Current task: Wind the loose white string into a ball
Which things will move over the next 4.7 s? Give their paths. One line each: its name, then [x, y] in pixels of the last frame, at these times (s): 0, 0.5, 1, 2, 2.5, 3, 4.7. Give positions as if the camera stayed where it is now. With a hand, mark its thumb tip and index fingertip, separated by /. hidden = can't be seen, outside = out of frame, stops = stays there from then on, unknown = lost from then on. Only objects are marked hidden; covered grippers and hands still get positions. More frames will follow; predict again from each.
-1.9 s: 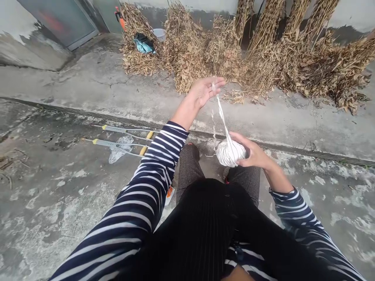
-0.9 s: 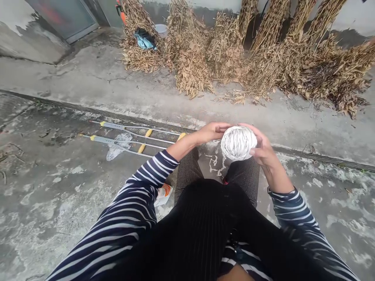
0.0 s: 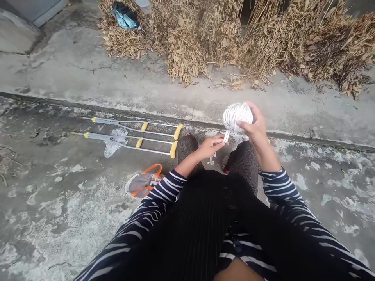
ball of white string: [237, 117] [238, 101] [240, 99] [220, 144] [225, 147] [230, 142] [265, 149]
left hand: [227, 144]/[229, 146] [222, 143]/[225, 141] [228, 152]/[228, 152] [213, 101]/[219, 100] [210, 96]/[211, 101] [224, 117]/[226, 118] [217, 104]/[216, 108]
right hand: [236, 120]/[241, 103] [234, 112]/[245, 86] [239, 108]/[246, 80] [224, 152]/[220, 125] [232, 156]/[227, 135] [239, 150]/[235, 127] [303, 160]/[260, 128]

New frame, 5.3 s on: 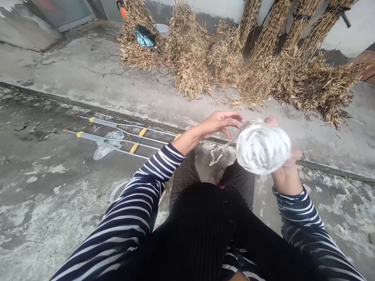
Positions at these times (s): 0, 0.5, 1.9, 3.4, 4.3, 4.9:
ball of white string: [263, 148] [247, 165] [253, 130] [264, 90] [258, 98] [228, 141]
left hand: [239, 122]/[242, 120] [231, 143]/[227, 147] [238, 152]/[233, 154] [246, 98]/[245, 99] [245, 141]/[242, 143] [222, 93]/[231, 91]
right hand: [287, 153]/[264, 126] [266, 171]/[247, 149] [261, 141]/[261, 113] [288, 96]/[272, 61] [248, 110]/[262, 86] [227, 150]/[229, 128]

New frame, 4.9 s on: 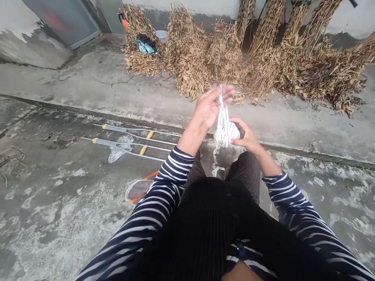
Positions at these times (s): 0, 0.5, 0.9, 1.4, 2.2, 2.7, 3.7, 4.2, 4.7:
ball of white string: [229, 133] [223, 155] [224, 154] [235, 142] [249, 122] [244, 107] [241, 105] [245, 95] [245, 82]
left hand: [218, 87]/[227, 84] [213, 92]/[216, 92] [214, 112]/[211, 114] [228, 139]/[233, 129] [227, 133]/[224, 139] [227, 139]/[229, 143] [228, 160]/[237, 159] [215, 143]/[214, 135] [241, 105]/[239, 112]
right hand: [228, 142]/[229, 122] [229, 162]/[220, 144] [232, 160]/[227, 143] [246, 144]/[237, 126] [255, 131]/[248, 107] [238, 116]/[248, 94] [235, 118]/[245, 97] [236, 110]/[249, 86] [236, 103]/[253, 63]

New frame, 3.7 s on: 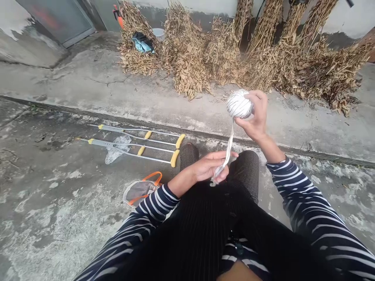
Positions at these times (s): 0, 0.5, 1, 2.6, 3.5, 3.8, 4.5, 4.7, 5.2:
ball of white string: [240, 105] [244, 95] [244, 83] [224, 149] [230, 139] [230, 135] [253, 109] [257, 101] [233, 130]
left hand: [227, 160]/[237, 159] [214, 144]/[213, 135] [240, 105]/[238, 112] [211, 102]/[211, 107] [224, 132]/[228, 125] unknown
right hand: [234, 118]/[244, 98] [235, 110]/[248, 86] [235, 103]/[253, 63] [231, 158]/[225, 138] [234, 146]/[235, 125] [234, 139]/[239, 122] [253, 114]/[263, 98] [255, 108]/[269, 92] [231, 139]/[231, 125]

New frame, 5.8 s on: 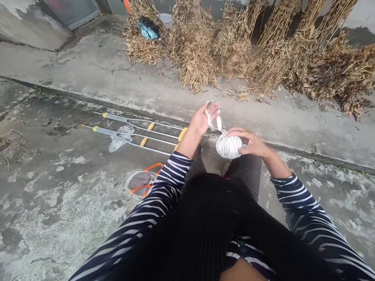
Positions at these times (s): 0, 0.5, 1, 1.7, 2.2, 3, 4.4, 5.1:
ball of white string: [229, 145] [240, 145] [242, 141] [252, 130] [241, 123] [231, 144] [217, 145] [223, 154]
left hand: [207, 103]/[214, 103] [211, 121]/[212, 118] [233, 140]/[239, 127] [231, 143]/[232, 148] [233, 142]/[233, 149] [231, 126]/[232, 127] [209, 135]/[221, 136] [219, 150]/[223, 144]
right hand: [236, 152]/[226, 137] [246, 148]/[242, 131] [247, 146]/[245, 130] [258, 134]/[259, 117] [240, 130]/[244, 117] [235, 149]/[236, 135] [231, 150]/[227, 149] [233, 154]/[234, 152]

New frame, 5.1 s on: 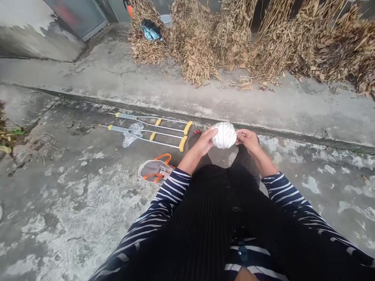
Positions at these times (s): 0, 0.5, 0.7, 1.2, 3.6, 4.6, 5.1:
ball of white string: [224, 135] [230, 136] [227, 134] [220, 131] [228, 108] [251, 104] [248, 117]
left hand: [219, 129]/[223, 126] [233, 142]/[228, 124] [230, 141]/[225, 122] [213, 125]/[219, 126] [230, 100]/[232, 105] [239, 117]/[240, 111] [238, 124]/[236, 131]
right hand: [233, 134]/[235, 134] [233, 135]/[229, 130] [227, 136]/[227, 129] [219, 137]/[223, 123] [228, 127]/[228, 129] [246, 104]/[244, 109] [253, 111]/[251, 115]

